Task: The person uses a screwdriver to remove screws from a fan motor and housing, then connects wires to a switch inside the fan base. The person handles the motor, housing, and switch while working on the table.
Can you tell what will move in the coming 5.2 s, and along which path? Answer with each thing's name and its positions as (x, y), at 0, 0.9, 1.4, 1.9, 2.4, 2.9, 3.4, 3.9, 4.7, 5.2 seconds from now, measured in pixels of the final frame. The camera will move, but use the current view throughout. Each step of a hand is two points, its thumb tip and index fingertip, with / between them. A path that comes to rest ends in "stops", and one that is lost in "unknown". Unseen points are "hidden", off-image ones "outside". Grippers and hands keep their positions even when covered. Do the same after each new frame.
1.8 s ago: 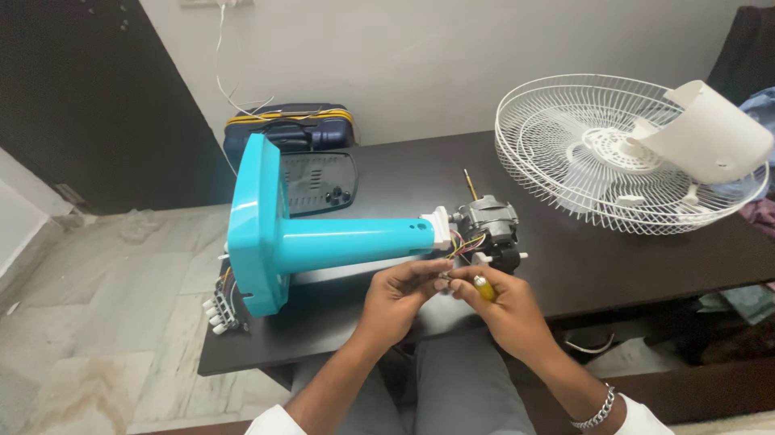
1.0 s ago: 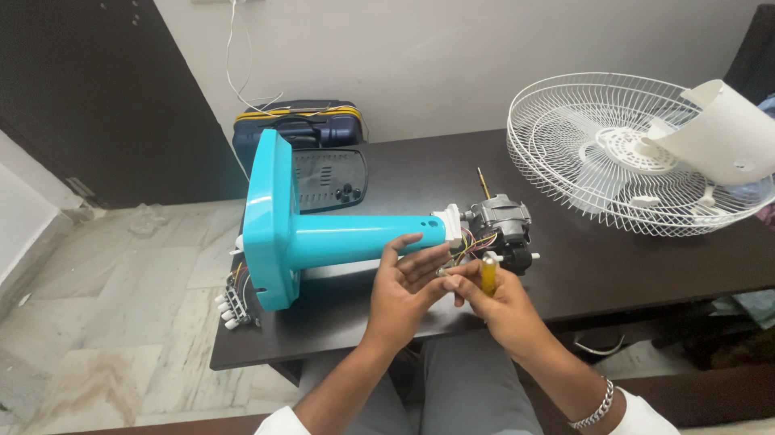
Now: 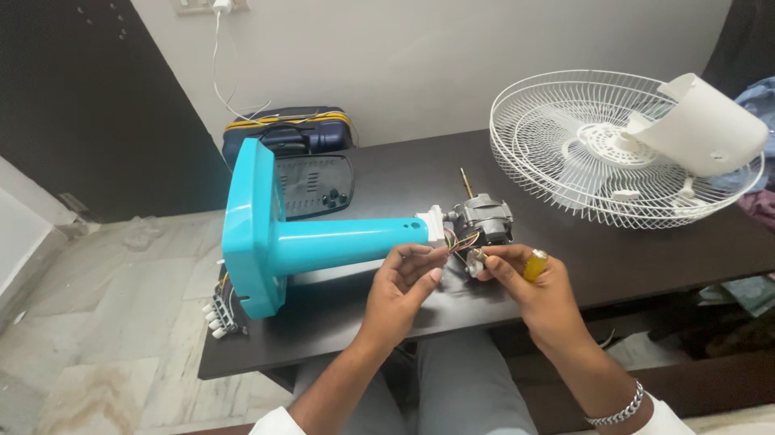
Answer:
yellow-handled screwdriver: (534, 266) (615, 261) (610, 246) (594, 241) (503, 203) (491, 211) (493, 210) (494, 204) (485, 218) (503, 209)
turquoise fan base housing: (291, 240) (291, 240) (291, 240) (291, 240) (287, 244) (286, 247) (285, 247) (269, 243) stops
fan motor with shaft and white bracket: (484, 225) (484, 225) (484, 225) (484, 225) (479, 221) (476, 226) (477, 226) (475, 226) (470, 236) (468, 227)
small metal bolt: (480, 256) (607, 242) (609, 231) (597, 230) stops
switch unit with white push buttons: (220, 317) (220, 317) (220, 317) (220, 317) (220, 317) (220, 317) (220, 320) (209, 320) (205, 297) (211, 296)
left hand: (436, 274)/(430, 255) (562, 312)/(556, 297) (560, 314)/(554, 303) (503, 313)/(519, 298) (408, 260)/(394, 212) (404, 267)/(389, 222) (363, 279)/(374, 227) (331, 289)/(366, 239) (325, 286)/(365, 270) (340, 306)/(348, 265)
right hand: (491, 261)/(481, 255) (615, 266)/(611, 244) (613, 250)/(613, 236) (575, 236)/(592, 241) (462, 244)/(497, 196) (459, 271)/(486, 200) (472, 264)/(490, 209) (480, 257)/(490, 202) (479, 277)/(459, 198) (478, 257)/(481, 197)

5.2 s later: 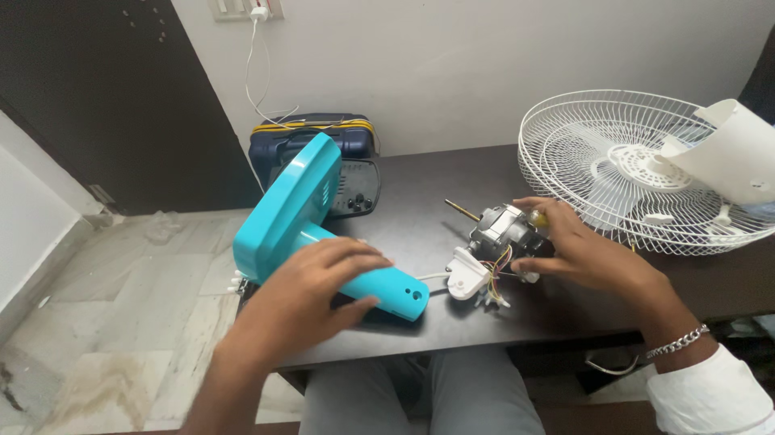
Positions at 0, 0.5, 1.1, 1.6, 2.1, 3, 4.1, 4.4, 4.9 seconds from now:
yellow-handled screwdriver: (539, 220) (576, 232) (572, 253) (568, 245) (561, 242) (604, 243) (575, 262) (562, 268) (555, 271)
turquoise fan base housing: (310, 242) (311, 241) (311, 241) (316, 242) (331, 258) (330, 239) stops
fan motor with shaft and white bracket: (501, 236) (507, 238) (509, 236) (509, 238) (507, 239) (510, 231) (515, 224) stops
left hand: (373, 305)/(385, 265) (426, 297)/(435, 265) (472, 292)/(481, 224) (295, 257)/(250, 190) (312, 270)/(276, 213) (488, 312)/(477, 235) (513, 270)/(489, 211) (505, 272)/(491, 210) (516, 266)/(488, 213)
right hand: (511, 267)/(515, 206) (547, 250)/(550, 220) (531, 294)/(553, 234) (519, 286)/(550, 222) (520, 272)/(546, 231) (562, 241)/(589, 228) (570, 263)/(583, 257) (570, 266)/(568, 264) (559, 273)/(557, 271)

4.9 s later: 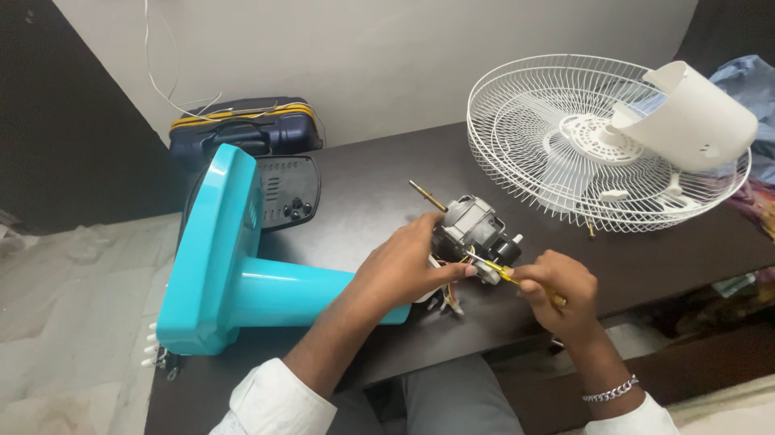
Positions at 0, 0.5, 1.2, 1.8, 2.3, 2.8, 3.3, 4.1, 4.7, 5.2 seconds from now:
yellow-handled screwdriver: (513, 277) (543, 245) (526, 283) (526, 283) (528, 282) (526, 277) (514, 266) stops
left hand: (471, 276)/(436, 215) (488, 275)/(439, 191) (494, 277)/(475, 201) (497, 266)/(476, 199) (499, 267)/(477, 200) (500, 269)/(481, 201) (494, 275)/(479, 201) stops
right hand: (518, 279)/(515, 274) (547, 246)/(545, 240) (521, 291)/(528, 280) (522, 289)/(529, 280) (524, 288)/(530, 280) (534, 269)/(507, 282) (527, 267)/(502, 282) (535, 264)/(508, 278) (527, 276)/(514, 274) (524, 280)/(528, 287)

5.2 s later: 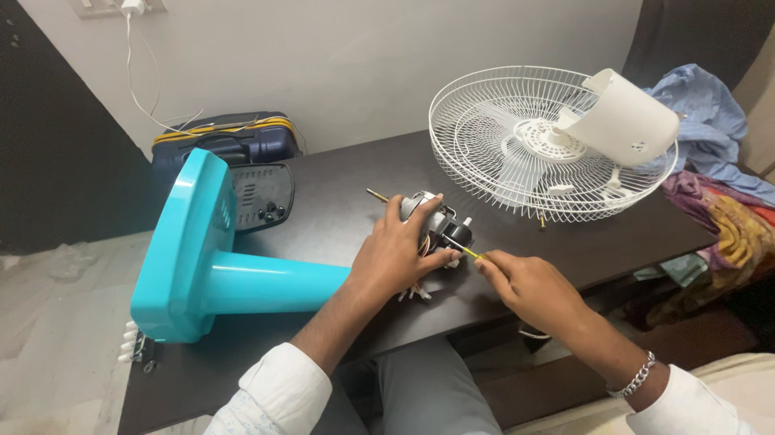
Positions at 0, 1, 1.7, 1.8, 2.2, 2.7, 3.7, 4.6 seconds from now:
yellow-handled screwdriver: (476, 256) (522, 255) (485, 279) (479, 273) (462, 254) (463, 257) (460, 252) (458, 251)
left hand: (455, 260)/(435, 196) (452, 241)/(419, 186) (351, 238)/(377, 195) (365, 239)/(381, 192) (426, 248)/(413, 195) (430, 250)/(413, 199) (431, 246)/(414, 197) (428, 247)/(417, 205)
right hand: (481, 265)/(488, 273) (527, 266)/(523, 261) (487, 286)/(484, 272) (479, 283)/(469, 257) (463, 266)/(452, 238) (463, 268)/(458, 243) (470, 245)/(451, 248) (465, 246)/(460, 275)

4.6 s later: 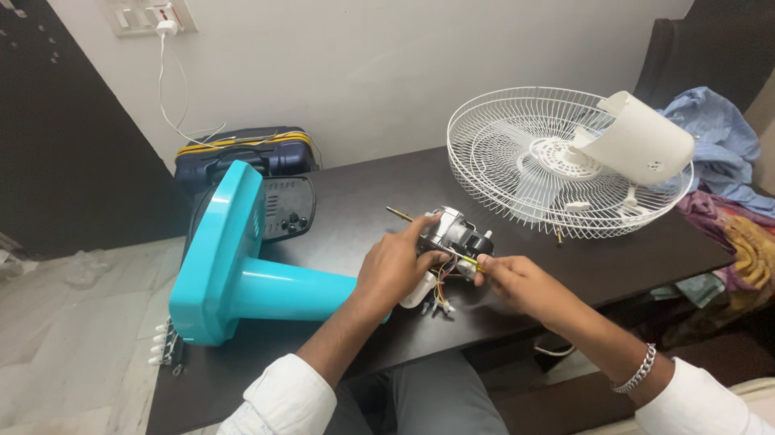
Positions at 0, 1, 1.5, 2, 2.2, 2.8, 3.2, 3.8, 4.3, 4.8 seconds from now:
right hand: (482, 257)/(476, 286) (480, 270)/(489, 272) (475, 273)/(487, 269) (474, 267)/(486, 280) (476, 268)/(491, 283) (491, 256)/(473, 274) (487, 256)/(475, 284) (478, 265)/(483, 280) (473, 270)/(496, 273) (480, 275)/(488, 281)

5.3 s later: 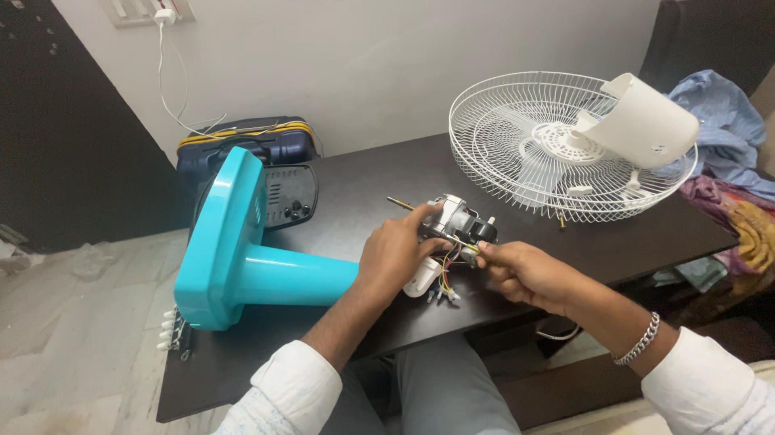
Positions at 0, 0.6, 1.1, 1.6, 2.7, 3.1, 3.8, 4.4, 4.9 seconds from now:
right hand: (483, 246)/(482, 269) (472, 249)/(483, 272) (477, 252)/(481, 266) (475, 257)/(497, 261) (481, 261)/(498, 262) (486, 261)/(490, 246) (478, 259)/(494, 247) (475, 258)/(489, 254) (490, 261)/(498, 235)

